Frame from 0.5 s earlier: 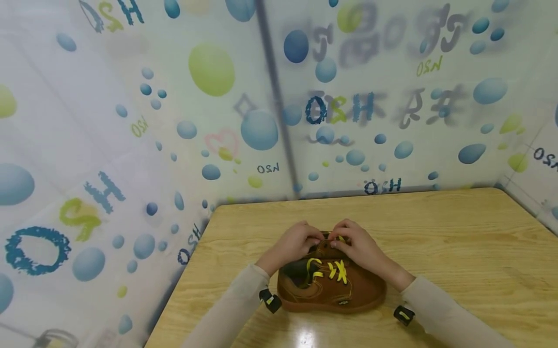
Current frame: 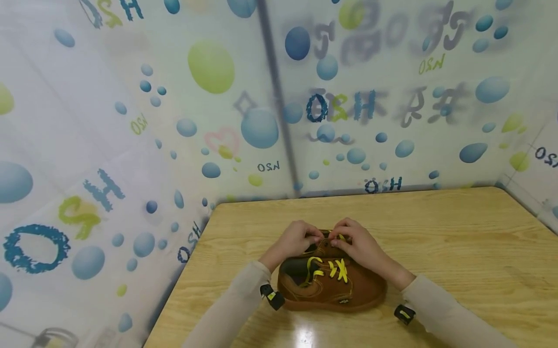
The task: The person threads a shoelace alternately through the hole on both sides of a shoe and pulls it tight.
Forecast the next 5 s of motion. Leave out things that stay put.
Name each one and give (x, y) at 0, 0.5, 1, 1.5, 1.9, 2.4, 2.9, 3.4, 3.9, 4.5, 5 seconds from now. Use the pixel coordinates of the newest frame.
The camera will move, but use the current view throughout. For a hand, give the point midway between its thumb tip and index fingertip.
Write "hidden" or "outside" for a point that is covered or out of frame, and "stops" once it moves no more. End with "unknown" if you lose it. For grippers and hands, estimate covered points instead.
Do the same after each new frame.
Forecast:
yellow shoelace: (328, 237) (330, 235) (318, 237) (315, 244) (312, 241) (320, 231) (316, 242) (320, 243) (322, 242) (315, 243) (320, 239)
left hand: (318, 240) (325, 245) (311, 221) (287, 233) (294, 221) (312, 217) (314, 235) (315, 237) (318, 230) (319, 229) (302, 214)
right hand: (326, 242) (326, 241) (326, 242) (326, 241) (321, 233) stops

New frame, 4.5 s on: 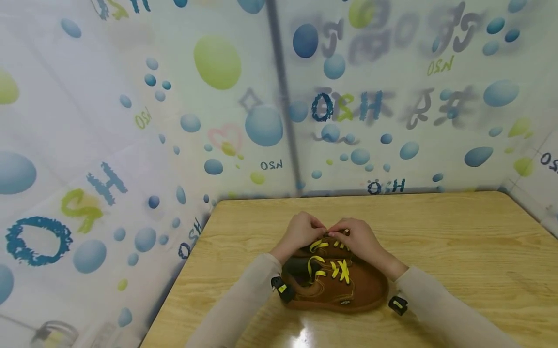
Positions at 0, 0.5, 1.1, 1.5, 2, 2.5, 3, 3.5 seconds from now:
left hand: (322, 229) (306, 213) (316, 241) (315, 238) (323, 237) (318, 240) (310, 245) unknown

